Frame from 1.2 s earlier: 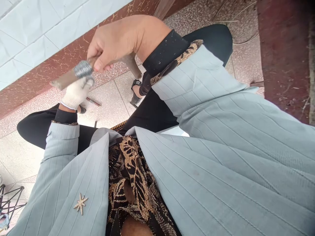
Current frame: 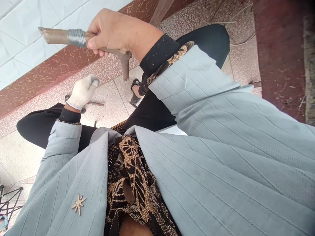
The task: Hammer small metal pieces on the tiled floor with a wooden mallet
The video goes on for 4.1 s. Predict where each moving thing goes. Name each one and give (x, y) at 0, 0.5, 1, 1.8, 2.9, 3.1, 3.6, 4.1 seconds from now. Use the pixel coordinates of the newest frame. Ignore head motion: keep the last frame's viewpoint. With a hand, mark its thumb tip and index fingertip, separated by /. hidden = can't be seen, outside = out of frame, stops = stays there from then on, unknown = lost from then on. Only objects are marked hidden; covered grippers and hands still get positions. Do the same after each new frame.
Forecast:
forked wooden stick with wire wrapping: (88, 40) (103, 87) (85, 45) (94, 72) (85, 48) (92, 45) (107, 89) (92, 24)
coil of thin silver wire: (94, 82) (86, 81) (95, 83) hidden (96, 84) (99, 86) (91, 82) (85, 73)
left hand: (99, 79)/(99, 85) (88, 78)/(91, 80) (97, 83)/(100, 84) unknown
right hand: (91, 50)/(93, 56) (109, 88)/(109, 88) (89, 51)/(91, 55) (98, 75)/(98, 79) (89, 56)/(91, 59) (93, 54)/(97, 54) (112, 85)/(112, 86) (90, 30)/(94, 31)

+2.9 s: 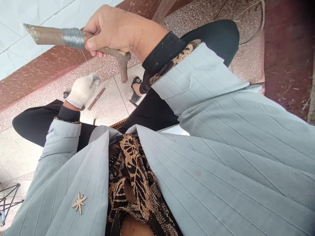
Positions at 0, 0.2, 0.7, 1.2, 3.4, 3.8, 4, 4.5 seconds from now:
forked wooden stick with wire wrapping: (86, 40) (93, 38) (108, 85) (93, 14) (109, 78) (95, 55) (90, 41) (86, 36)
coil of thin silver wire: (96, 81) (99, 83) (91, 78) (85, 68) (88, 76) (87, 75) (92, 75) (94, 75)
short brown stick with wire band: (97, 98) (101, 102) (98, 102) (96, 102) (101, 103) (99, 105) (105, 103) (103, 102)
left hand: (101, 80)/(102, 82) (101, 84)/(104, 84) (93, 78)/(93, 79) (86, 70)/(91, 68) (90, 74)/(93, 79) (94, 71)/(92, 77) (99, 72)/(96, 79) (96, 71)/(102, 78)
right hand: (90, 50)/(92, 53) (94, 47)/(98, 48) (113, 81)/(113, 83) (91, 22)/(96, 22) (116, 76)/(117, 77) (98, 60)/(102, 66) (92, 49)/(97, 54) (89, 43)/(93, 49)

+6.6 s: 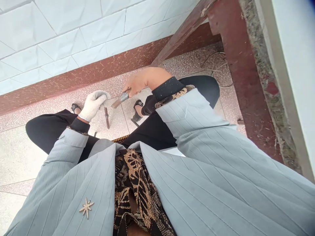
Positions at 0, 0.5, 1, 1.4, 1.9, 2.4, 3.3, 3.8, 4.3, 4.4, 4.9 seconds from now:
forked wooden stick with wire wrapping: (127, 94) (115, 85) (116, 87) (116, 89) (115, 92) (113, 91) (120, 91) (116, 91) (112, 90) stops
coil of thin silver wire: (103, 97) (99, 95) (99, 95) (97, 97) (96, 95) (98, 100) (99, 92) (102, 94) (95, 96) (94, 96) (97, 95)
short brown stick with wire band: (107, 117) (105, 121) (102, 121) (103, 122) (102, 123) (101, 125) (104, 115) (104, 117) (104, 125) (104, 125) (101, 121)
left hand: (107, 98)/(109, 99) (105, 94)/(104, 95) (103, 97)/(104, 96) (102, 94)/(102, 95) (104, 93)/(102, 96) (107, 102)/(103, 107) (98, 93)/(102, 90) (102, 94)/(105, 94) (104, 96)/(99, 96) (105, 95)/(101, 97) (106, 94)/(103, 95)
right hand: (129, 92)/(125, 85) (109, 97)/(107, 86) (105, 90)/(109, 87) (105, 91)/(109, 88) (101, 93)/(106, 90) (103, 99)/(107, 95) (106, 92)/(110, 85) unknown

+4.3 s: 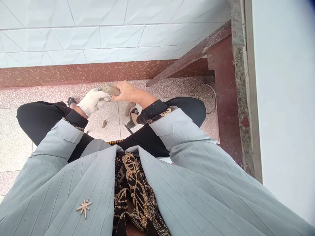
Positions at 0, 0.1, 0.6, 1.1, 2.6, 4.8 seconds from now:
short brown stick with wire band: (104, 124) (104, 123) (101, 120) (102, 118) (104, 117) (108, 114)
left hand: (110, 96)/(106, 95) (111, 95)/(107, 96) (113, 95)/(109, 94) (112, 95)/(109, 95) (109, 95)/(106, 95) (104, 93)/(107, 90)

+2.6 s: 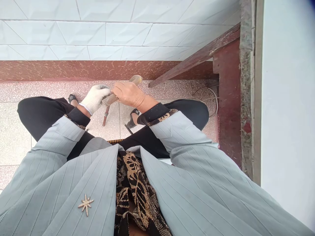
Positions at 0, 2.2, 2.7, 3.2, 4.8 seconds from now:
right hand: (113, 93)/(115, 96) (110, 93)/(115, 90) (110, 93)/(115, 89) (110, 94)/(114, 92) (113, 92)/(116, 89)

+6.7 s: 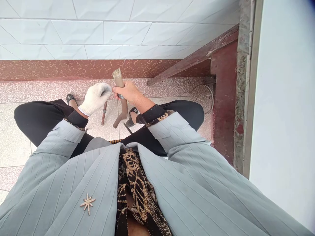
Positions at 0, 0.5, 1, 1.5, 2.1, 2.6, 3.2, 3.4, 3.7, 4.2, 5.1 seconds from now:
forked wooden stick with wire wrapping: (122, 96) (122, 99) (121, 102) (118, 99) (120, 100) (120, 100) (114, 93) (114, 95) (119, 93) (114, 93) (121, 101)
left hand: (105, 93)/(110, 92) (105, 92)/(109, 91) (107, 94)/(110, 92) (108, 90)/(109, 89) (104, 89)/(108, 88) (104, 91)/(108, 88) (106, 90)/(106, 92) (107, 98)/(108, 99) unknown

